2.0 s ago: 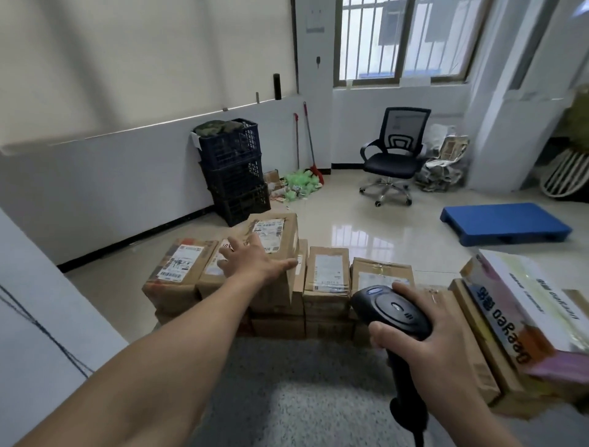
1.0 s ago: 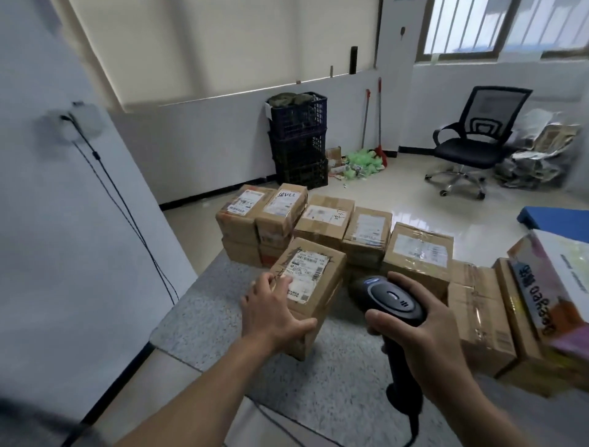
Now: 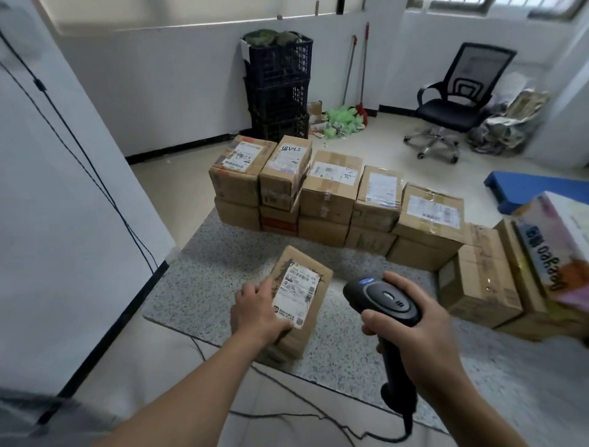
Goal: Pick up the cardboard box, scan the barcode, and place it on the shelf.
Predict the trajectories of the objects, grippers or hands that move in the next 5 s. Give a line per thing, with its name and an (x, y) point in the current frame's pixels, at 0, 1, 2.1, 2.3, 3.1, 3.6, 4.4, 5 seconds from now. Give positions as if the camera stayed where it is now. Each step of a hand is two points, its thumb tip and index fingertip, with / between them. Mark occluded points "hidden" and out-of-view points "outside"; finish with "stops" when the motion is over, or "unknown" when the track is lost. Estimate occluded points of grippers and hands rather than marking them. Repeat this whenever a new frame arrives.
black handheld barcode scanner: (386, 313) (436, 335) (303, 302) (296, 330) outside hidden hidden hidden
cardboard box with white label and black scribbles: (294, 302) (319, 323) (210, 256) (184, 272) outside outside hidden hidden
left hand: (294, 321)/(268, 277) (327, 364)/(315, 291) (210, 300)/(172, 222) (184, 321)/(137, 234) outside outside unknown
right hand: (361, 324)/(380, 272) (418, 346)/(429, 291) (271, 323)/(295, 252) (260, 366)/(285, 270) unknown

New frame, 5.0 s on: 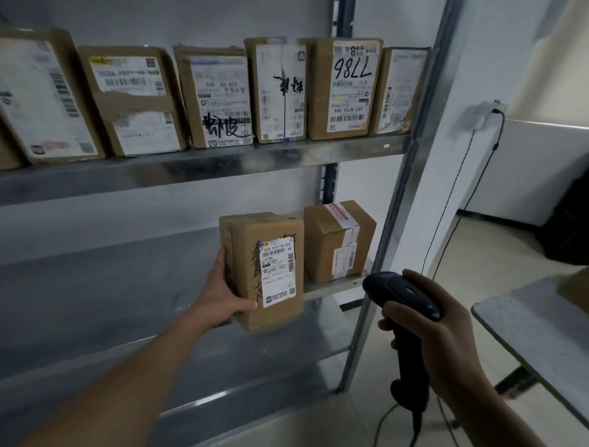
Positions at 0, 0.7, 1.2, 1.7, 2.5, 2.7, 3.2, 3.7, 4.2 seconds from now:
black handheld barcode scanner: (404, 308) (357, 285) (361, 291) (384, 301) outside outside outside outside outside
cardboard box with white label and black scribbles: (265, 271) (272, 243) (270, 243) (269, 246) (269, 246) (269, 246) hidden hidden hidden
left hand: (260, 309)/(225, 245) (262, 283)/(238, 231) (262, 283)/(249, 234) (264, 293)/(236, 259) (408, 314)/(387, 287) (472, 317)/(448, 284) outside outside outside
right hand: (385, 313)/(399, 271) (341, 287)/(356, 260) (345, 296)/(359, 265) (362, 305)/(383, 272) (566, 364)/outside outside outside outside outside

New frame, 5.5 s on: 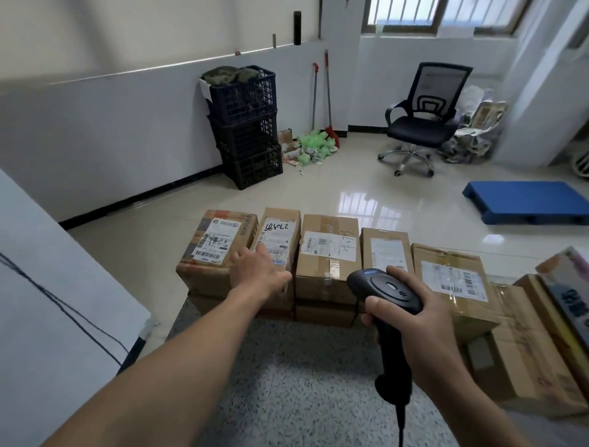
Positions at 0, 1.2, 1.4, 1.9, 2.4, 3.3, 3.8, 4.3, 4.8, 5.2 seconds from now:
black handheld barcode scanner: (387, 302) outside outside outside outside outside outside outside outside hidden
narrow cardboard box with handwritten number on label: (275, 251) (270, 428) (272, 426) (303, 431) (287, 442) (230, 405) (217, 410) (189, 422) outside outside
left hand: (287, 273)/(263, 253) outside/(243, 445) outside/(239, 436) outside/(294, 438) outside/(263, 422) outside/(216, 369) outside/(202, 380) outside/(173, 395) outside outside
right hand: (370, 309)/(385, 268) outside/(406, 408) outside/(388, 408) outside/(399, 415) outside/(406, 416) outside outside outside outside unknown

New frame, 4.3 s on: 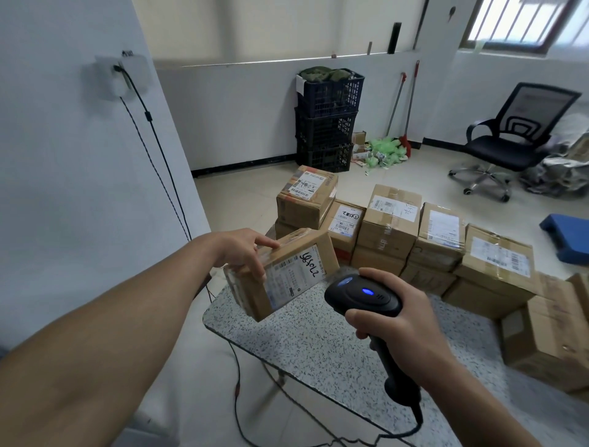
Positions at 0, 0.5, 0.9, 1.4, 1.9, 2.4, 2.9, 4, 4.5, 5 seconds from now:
black handheld barcode scanner: (365, 305) (336, 314) (286, 422) outside hidden hidden hidden hidden hidden hidden
narrow cardboard box with handwritten number on label: (285, 274) (253, 279) (162, 386) outside hidden hidden hidden hidden hidden hidden
left hand: (264, 279)/(283, 249) (236, 307)/(239, 250) (165, 425)/(134, 339) outside unknown
right hand: (349, 322)/(355, 272) (312, 333)/(328, 271) outside/(264, 361) outside unknown

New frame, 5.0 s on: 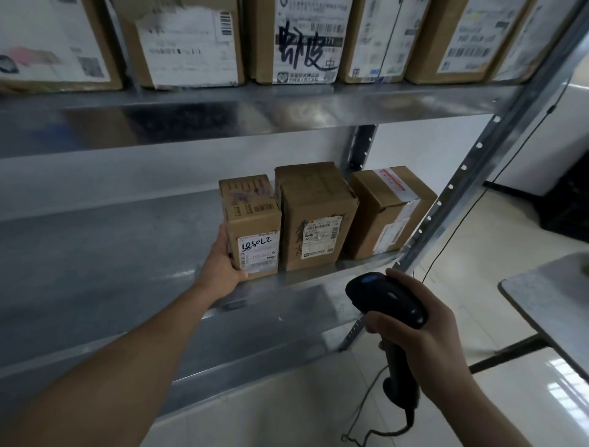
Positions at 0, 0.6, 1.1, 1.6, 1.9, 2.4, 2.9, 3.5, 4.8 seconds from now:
black handheld barcode scanner: (388, 308) (523, 381) outside outside outside outside outside outside outside
left hand: (245, 277)/(236, 231) (267, 309)/(255, 297) (509, 336)/(483, 300) outside outside outside outside outside outside
right hand: (368, 328)/(380, 270) (520, 421)/(492, 317) outside outside outside outside outside outside outside

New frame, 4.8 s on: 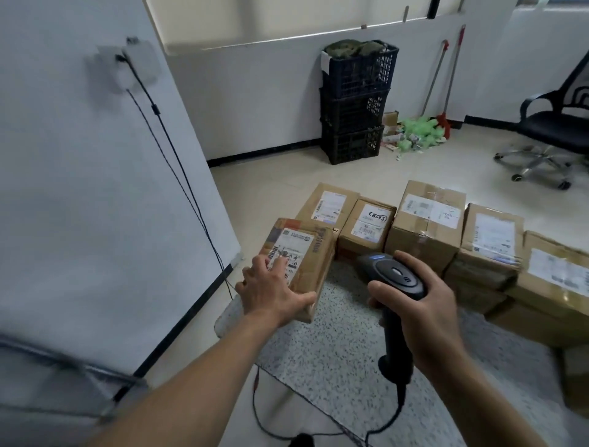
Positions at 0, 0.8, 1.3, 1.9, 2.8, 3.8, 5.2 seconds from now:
black handheld barcode scanner: (392, 285) (372, 332) (391, 353) (420, 365) (500, 411) outside outside
cardboard box with orange and purple printed tape: (294, 265) (293, 323) (319, 330) (342, 343) (392, 399) (271, 353) (178, 366)
left hand: (316, 291)/(283, 260) (292, 349)/(262, 329) (308, 353)/(289, 325) (323, 356)/(308, 325) (375, 439)/(375, 387) (229, 401)/(241, 328) outside/(120, 351)
right hand: (366, 292)/(388, 251) (349, 334)/(372, 297) (366, 355)/(392, 316) (396, 366)/(417, 324) (474, 413)/(493, 361) outside/(319, 433) outside

